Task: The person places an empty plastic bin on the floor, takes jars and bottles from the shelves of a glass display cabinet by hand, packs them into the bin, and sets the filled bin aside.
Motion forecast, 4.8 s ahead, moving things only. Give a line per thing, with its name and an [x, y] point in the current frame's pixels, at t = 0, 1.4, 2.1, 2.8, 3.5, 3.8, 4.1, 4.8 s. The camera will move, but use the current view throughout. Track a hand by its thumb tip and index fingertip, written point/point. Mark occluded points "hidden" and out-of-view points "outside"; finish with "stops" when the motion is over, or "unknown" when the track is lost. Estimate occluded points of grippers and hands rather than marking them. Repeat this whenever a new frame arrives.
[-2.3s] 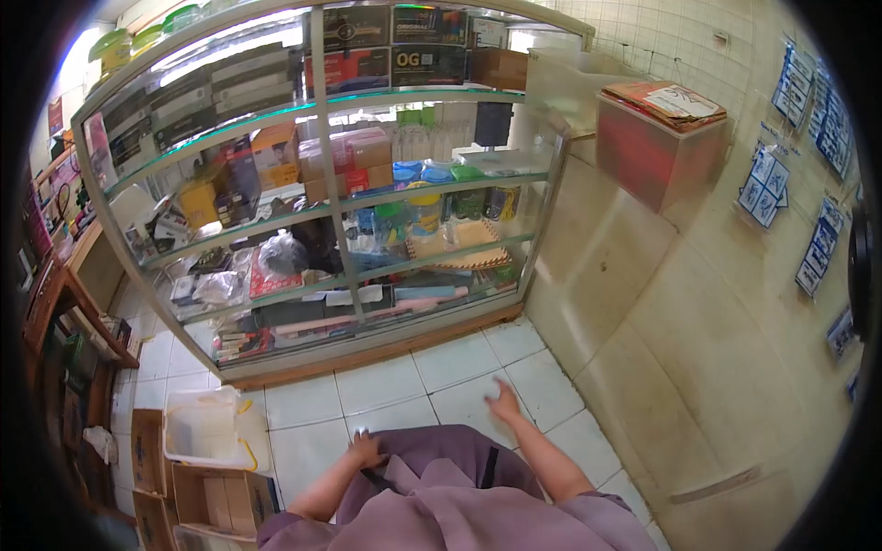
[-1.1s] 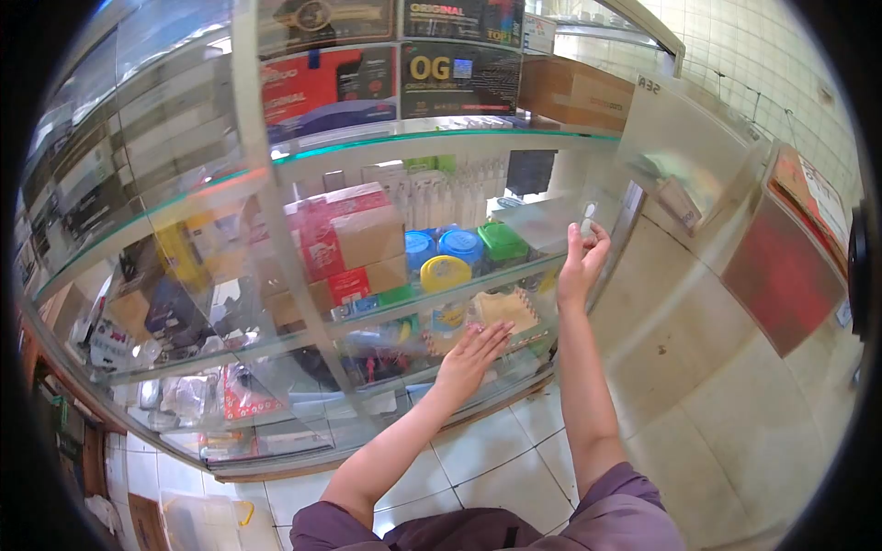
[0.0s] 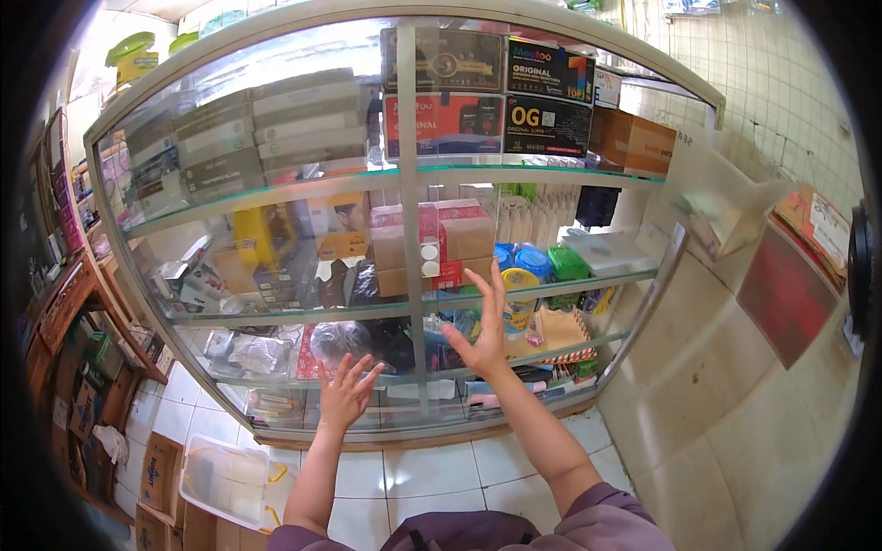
translucent plastic bin with yellow handles: [234, 482] [234, 482] [234, 482] [254, 487] [438, 513] [515, 515] [524, 492] [514, 473]
sliding glass cabinet door: [338, 241] [311, 313] stops
left hand: [369, 390]/[381, 366] outside [220, 526]/[209, 521] [228, 512]/[216, 512] [357, 550]/[346, 539] outside/[419, 546] [458, 528]/[440, 521] [465, 517]/[449, 510]
right hand: [446, 328]/[472, 274] [379, 543]/[374, 515] [277, 511]/[280, 494] [276, 496]/[283, 485] [512, 543]/[511, 526] [587, 531]/[589, 515] [588, 502]/[590, 486] [571, 470]/[568, 458]

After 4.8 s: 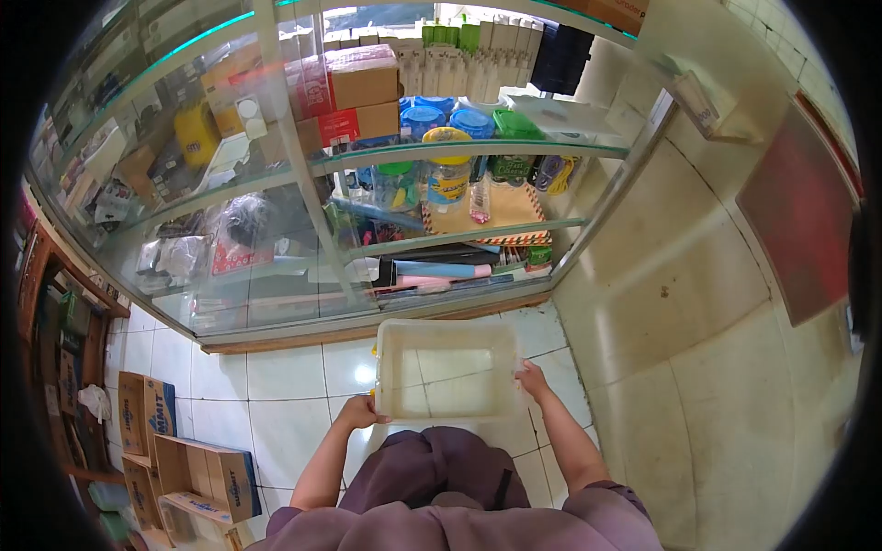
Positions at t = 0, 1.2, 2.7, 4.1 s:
clear jar with yellow lid: [446, 163] [467, 214] [407, 354] [406, 355]
left hand: [392, 424]/[376, 415] [459, 241]/[435, 205] [403, 363]/[404, 361] [399, 211]/[369, 203]
right hand: [515, 374]/[513, 360] [497, 210]/[497, 204] [420, 358]/[426, 348] [424, 190]/[429, 178]

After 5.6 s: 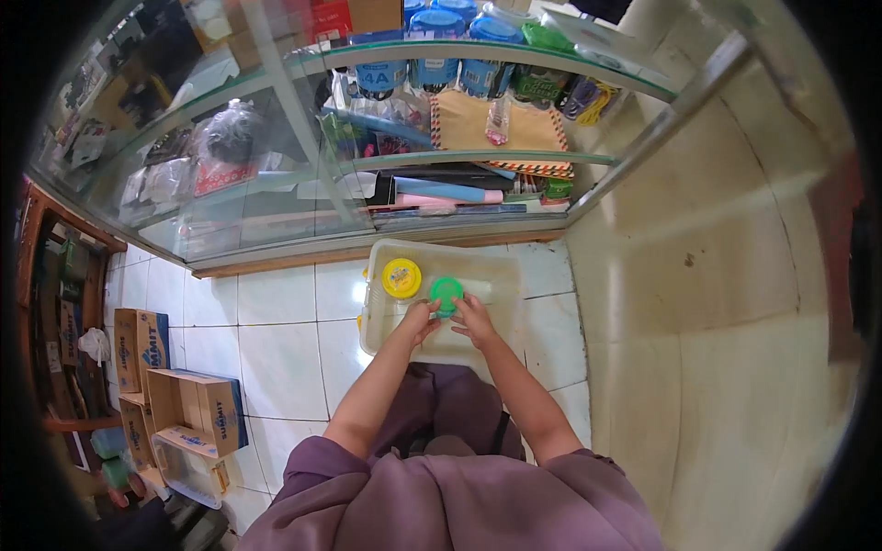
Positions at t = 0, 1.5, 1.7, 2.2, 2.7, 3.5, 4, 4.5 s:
cable jar with blue lid: [376, 69] [376, 69] [376, 69] [376, 69] [380, 60] [441, 303] [474, 313] [483, 296]
left hand: [438, 300]/[436, 297] [426, 268]/[425, 255] [418, 204]/[412, 185] [370, 70]/[351, 73] [377, 78]/[362, 74] [406, 314]/[412, 285] [471, 319]/[467, 314] [478, 306]/[464, 293]
right hand: [453, 298]/[459, 294] [444, 270]/[452, 252] [438, 206]/[448, 185] [384, 65]/[403, 25] [374, 66]/[402, 29] [427, 336]/[485, 273] [465, 338]/[504, 303] [471, 311]/[508, 290]

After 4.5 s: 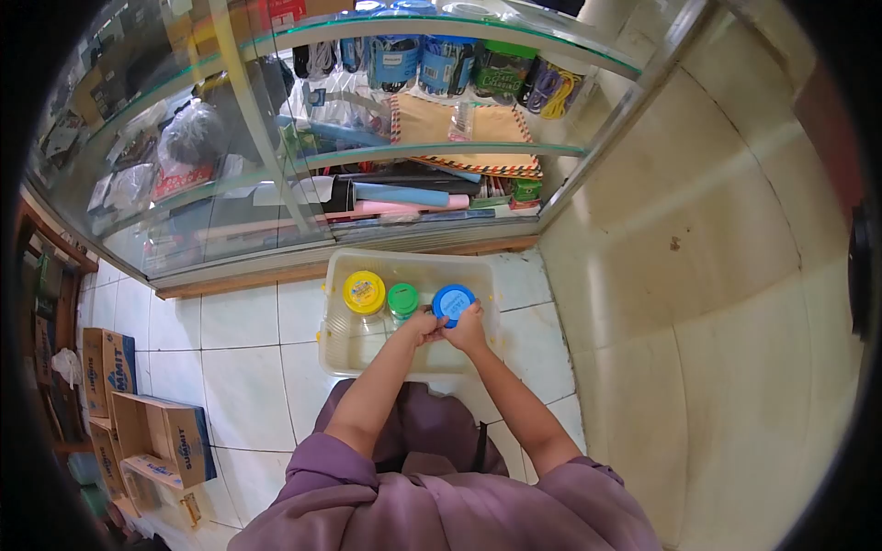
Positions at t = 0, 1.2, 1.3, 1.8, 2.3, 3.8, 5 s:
cable jar with blue lid: [395, 59] [395, 59] [395, 59] [397, 58] [389, 81] [458, 346] [457, 345]
left hand: [448, 318]/[433, 307] [366, 129]/[369, 122] [364, 107]/[362, 98] [378, 62]/[358, 69] [378, 98]/[347, 97] [461, 353]/[440, 358] [408, 114]/[405, 101]
right hand: [441, 323]/[479, 299] [404, 117]/[415, 96] [397, 97]/[415, 77] [382, 93]/[417, 69] [398, 99]/[425, 89] [461, 348]/[473, 345] [439, 96]/[467, 78]

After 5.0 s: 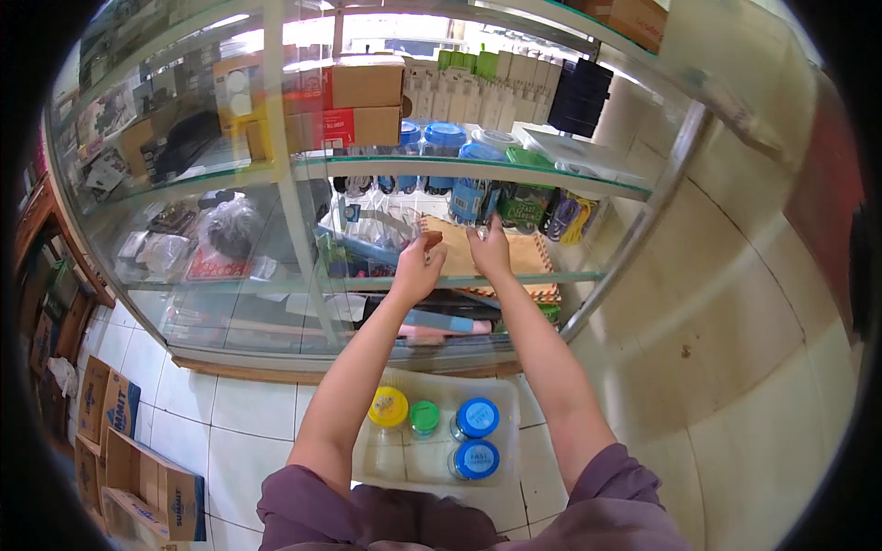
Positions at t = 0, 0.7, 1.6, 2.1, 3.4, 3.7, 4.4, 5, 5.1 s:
cable jar with blue lid: [475, 185] [459, 186] [439, 367] [433, 447] stops
left hand: [442, 250]/[438, 236] [437, 198]/[427, 197] [417, 352]/[418, 348] [428, 447]/[416, 436] [442, 442]/[430, 429] [444, 268]/[437, 265] [361, 184]/[347, 187] [361, 182]/[341, 200] [369, 186]/[347, 201]
right hand: [469, 229]/[494, 210] [455, 219]/[491, 206] [464, 370]/[467, 353] [437, 454]/[446, 451] [446, 438]/[458, 430] [479, 323]/[480, 319] [372, 196]/[375, 177] [391, 193]/[388, 183] [402, 198]/[401, 184]

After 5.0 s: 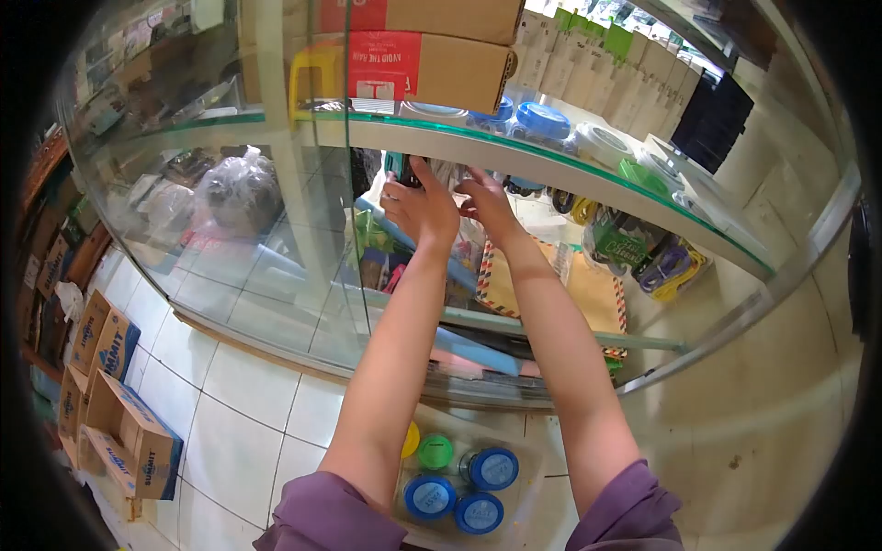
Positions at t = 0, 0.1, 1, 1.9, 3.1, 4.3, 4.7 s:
jar with white and teal lid: [427, 158] [435, 164] [429, 543] [374, 500] [380, 490] stops
cable jar with blue lid: [489, 121] [489, 121] [489, 121] [489, 121] [489, 121] [487, 159] [494, 250]
left hand: [420, 160]/[389, 178] [430, 169]/[396, 183] [415, 526]/[385, 474] [366, 505]/[361, 488] [487, 230]/[474, 203] [463, 233]/[440, 175] [482, 331]/[438, 246]
right hand: [460, 184]/[458, 168] [474, 193]/[475, 173] [441, 539]/[449, 501] [372, 499]/[392, 497] [479, 230]/[482, 208] [481, 255]/[511, 186] [490, 320]/[522, 252]

